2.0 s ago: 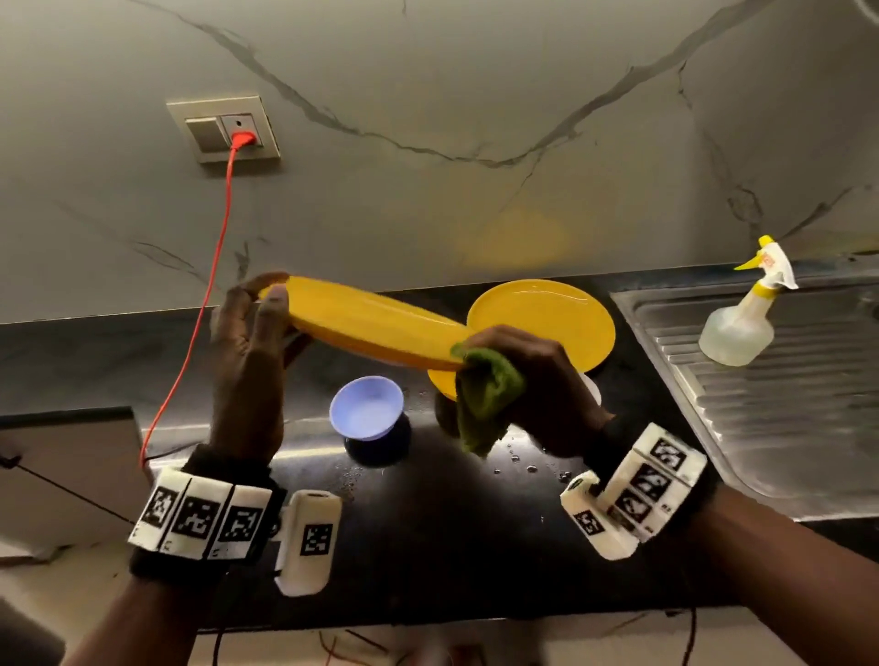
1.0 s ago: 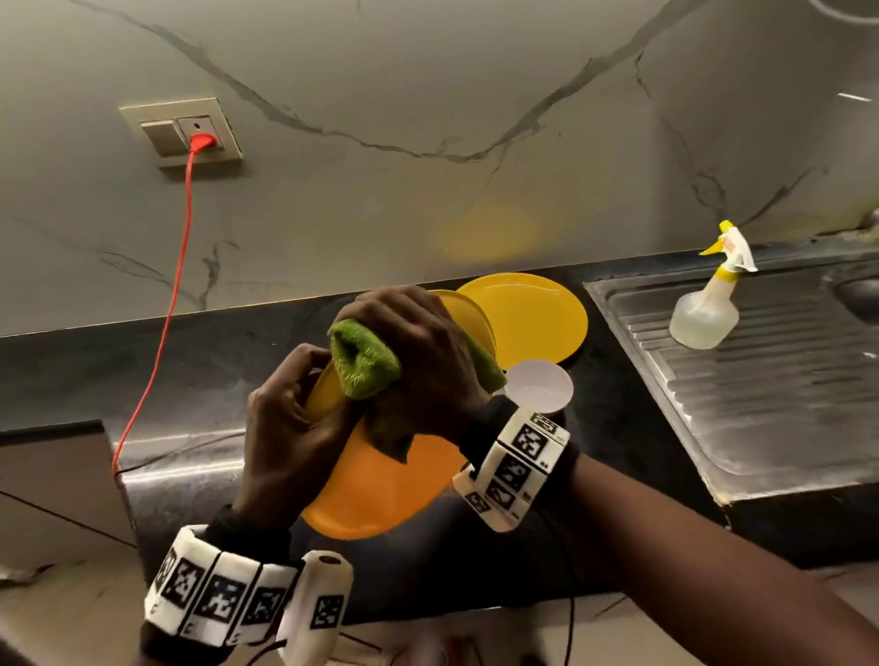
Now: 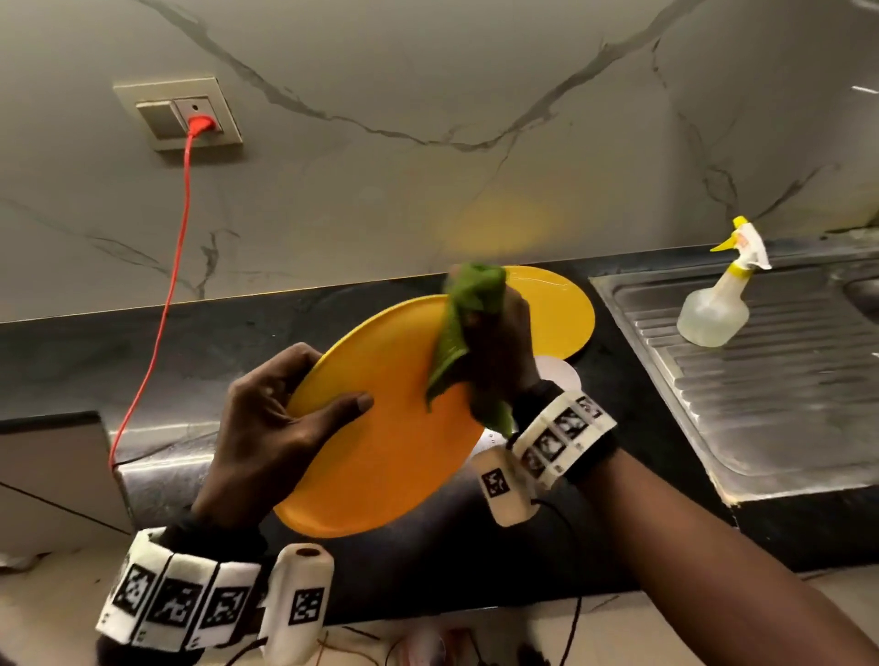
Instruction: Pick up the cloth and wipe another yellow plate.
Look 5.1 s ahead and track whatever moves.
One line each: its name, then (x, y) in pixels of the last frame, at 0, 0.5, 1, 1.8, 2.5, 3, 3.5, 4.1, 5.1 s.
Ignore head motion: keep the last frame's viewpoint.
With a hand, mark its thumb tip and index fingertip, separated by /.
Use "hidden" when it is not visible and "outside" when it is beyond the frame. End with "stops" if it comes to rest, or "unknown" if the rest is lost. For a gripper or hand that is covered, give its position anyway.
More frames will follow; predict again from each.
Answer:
yellow plate: (391, 415) (426, 414) (429, 410) (419, 387) (410, 397) (417, 426) (425, 407) (424, 383) (426, 414)
green cloth: (468, 323) (399, 362) (499, 324) (520, 313) (507, 336) (424, 359) (474, 330) (528, 292) (535, 348)
left hand: (366, 402)/(343, 384) (412, 400)/(418, 367) (411, 413)/(385, 377) (379, 399)/(356, 375) (381, 408)/(346, 396) (415, 405)/(394, 388) (423, 414)/(419, 360) (403, 429)/(394, 363) (391, 413)/(384, 393)
right hand: (455, 291)/(453, 312) (378, 334)/(397, 326) (493, 292)/(492, 314) (510, 284)/(510, 301) (500, 291)/(509, 326) (404, 325)/(421, 323) (462, 298)/(465, 314) (511, 246)/(515, 281) (524, 294)/(516, 328)

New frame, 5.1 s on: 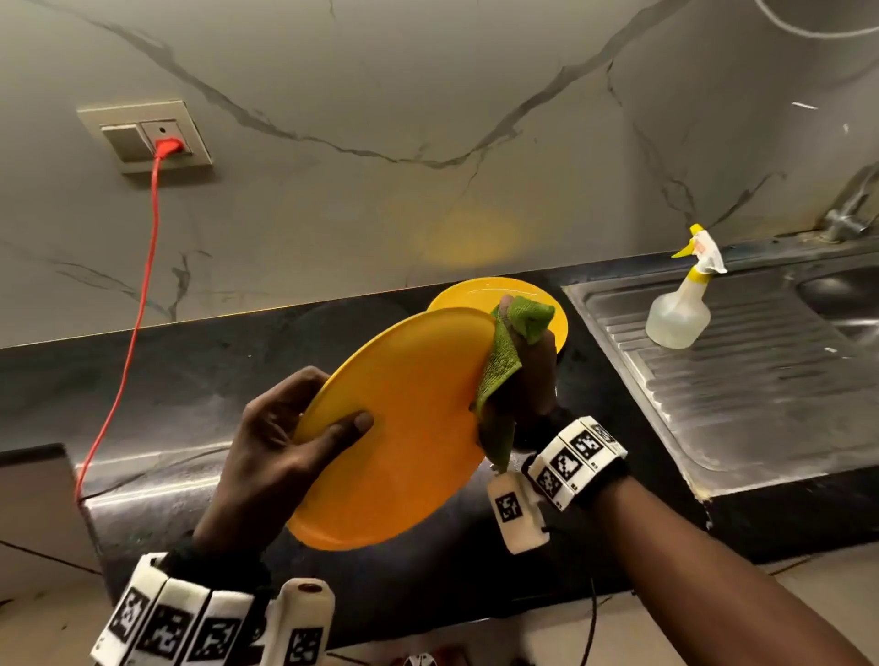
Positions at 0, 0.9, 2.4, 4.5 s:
yellow plate: (400, 427) (401, 362) (402, 403) (342, 302)
green cloth: (508, 357) (522, 337) (367, 335) (384, 410)
left hand: (364, 427)/(357, 408) (343, 408)/(338, 351) (324, 374)/(368, 407) (224, 297)/(296, 276)
right hand: (494, 305)/(489, 338) (529, 292)/(516, 301) (349, 308)/(338, 276) (335, 440)/(350, 365)

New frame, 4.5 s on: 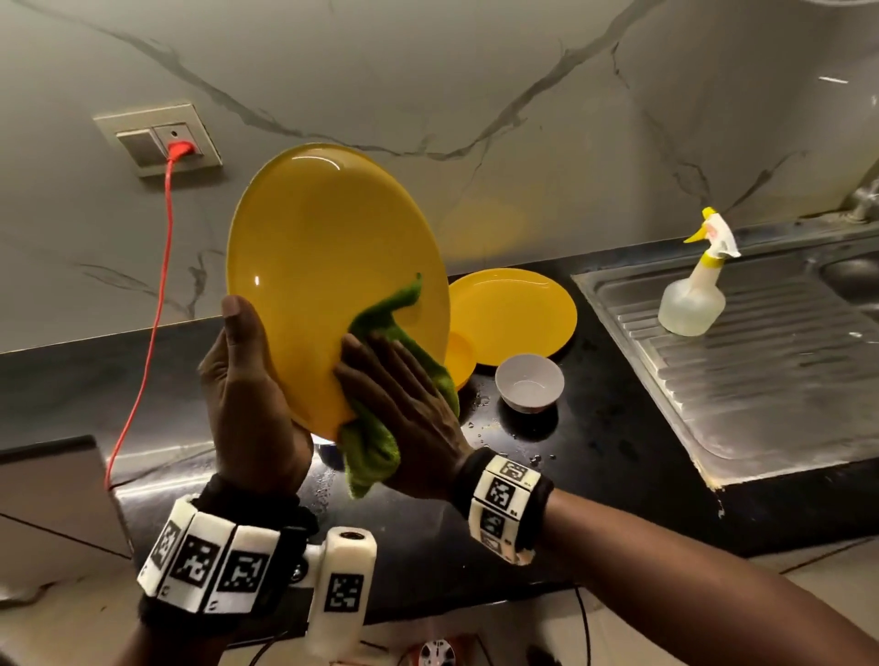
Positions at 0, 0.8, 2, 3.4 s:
yellow plate: (336, 293) (391, 333) (400, 276) (389, 383)
green cloth: (385, 398) (371, 355) (471, 326) (419, 326)
left hand: (223, 290)/(290, 268) (286, 300)/(340, 310) (384, 368)/(349, 319) (317, 380)/(288, 322)
right hand: (339, 428)/(349, 355) (309, 364)/(310, 286) (463, 316)/(475, 306) (415, 297)/(438, 251)

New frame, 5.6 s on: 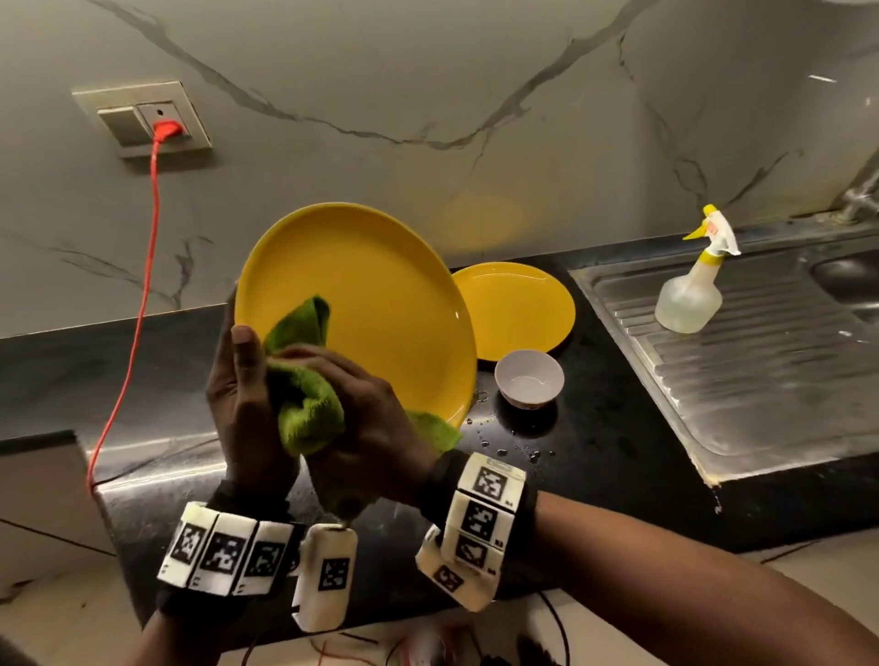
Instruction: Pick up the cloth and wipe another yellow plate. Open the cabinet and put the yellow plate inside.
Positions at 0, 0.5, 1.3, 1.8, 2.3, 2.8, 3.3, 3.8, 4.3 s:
yellow plate: hidden hidden (388, 368) (361, 307) (309, 142) hidden hidden hidden hidden
green cloth: hidden hidden (621, 427) (641, 437) stops

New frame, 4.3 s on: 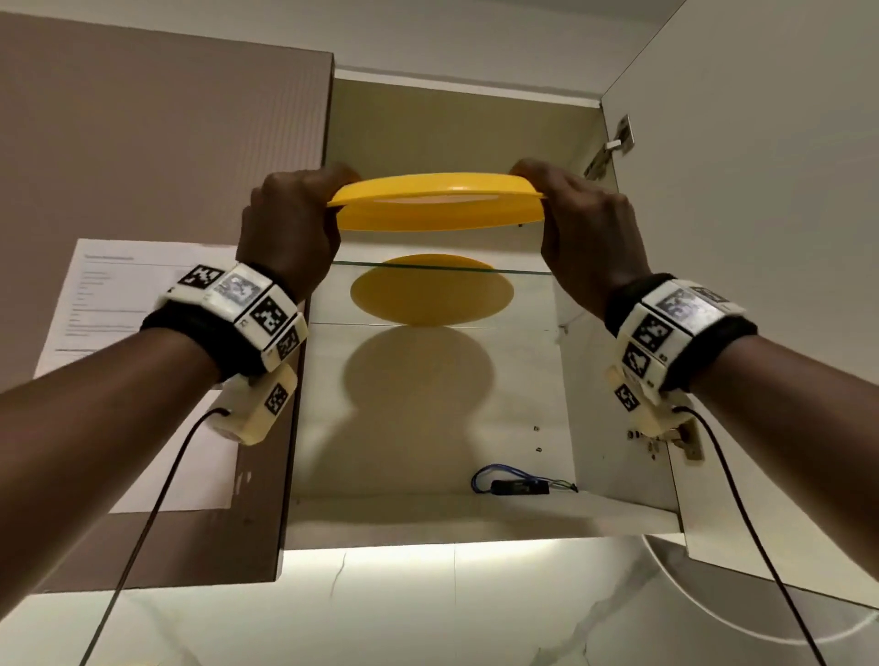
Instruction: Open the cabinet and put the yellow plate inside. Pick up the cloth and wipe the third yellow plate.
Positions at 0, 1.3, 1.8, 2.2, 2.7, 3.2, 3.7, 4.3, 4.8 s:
yellow plate: (437, 202) (441, 286) (438, 300) (438, 300) hidden hidden hidden hidden hidden
left hand: (337, 194)/(359, 192) (426, 301)/(418, 236) (428, 312)/(414, 238) (430, 411)/(424, 376) (376, 661)/(377, 637) outside outside outside outside
right hand: (535, 197)/(516, 171) (457, 279)/(464, 241) (463, 307)/(486, 237) (503, 387)/(513, 346) (505, 618)/(510, 575) outside outside outside outside

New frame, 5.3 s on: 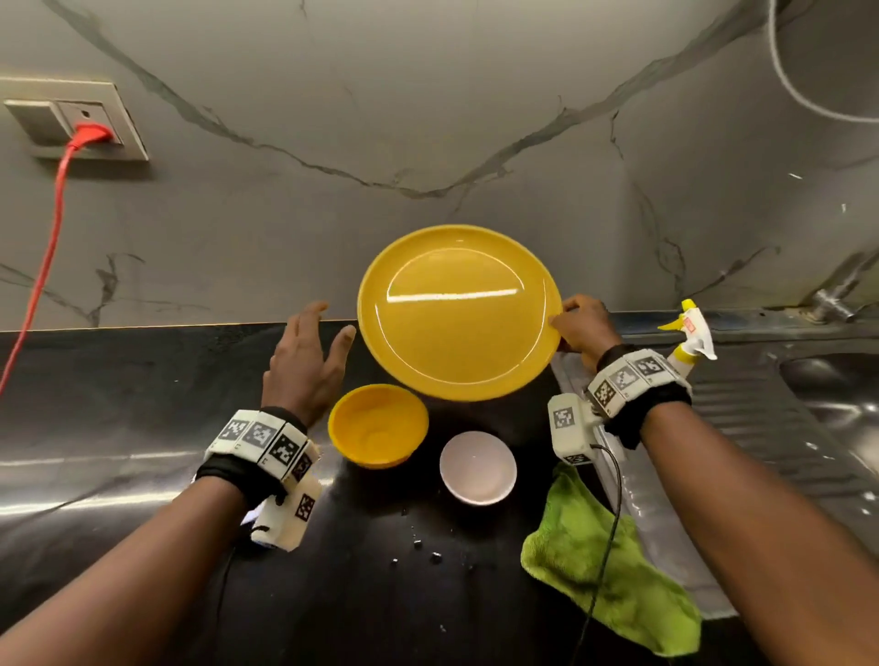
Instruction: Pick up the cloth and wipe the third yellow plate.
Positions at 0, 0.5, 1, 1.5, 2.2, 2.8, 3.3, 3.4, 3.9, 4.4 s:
yellow plate: (460, 312) (416, 327) (400, 389) (377, 384) (345, 460) (263, 497) (258, 529) (248, 502) (255, 570) (280, 564)
green cloth: (604, 567) (604, 567) (604, 567) (569, 551) (320, 513) (255, 508) (260, 516) (250, 544) (291, 481) (288, 514)
left hand: (352, 329)/(328, 305) (347, 343)/(329, 340) (304, 395)/(306, 386) (298, 407)/(279, 387) (273, 411)/(300, 399) (134, 460)/(247, 415) (171, 458)/(223, 381) (131, 446)/(199, 371) (195, 495)/(234, 411) (187, 479)/(255, 408)
right hand: (553, 322)/(553, 317) (522, 341)/(527, 335) (547, 422)/(551, 426) (561, 533)/(559, 490) (328, 506)/(308, 438) (219, 589)/(183, 491) (225, 459)/(231, 391) (201, 543)/(196, 463) (265, 425)/(294, 363) (255, 462)/(269, 420)

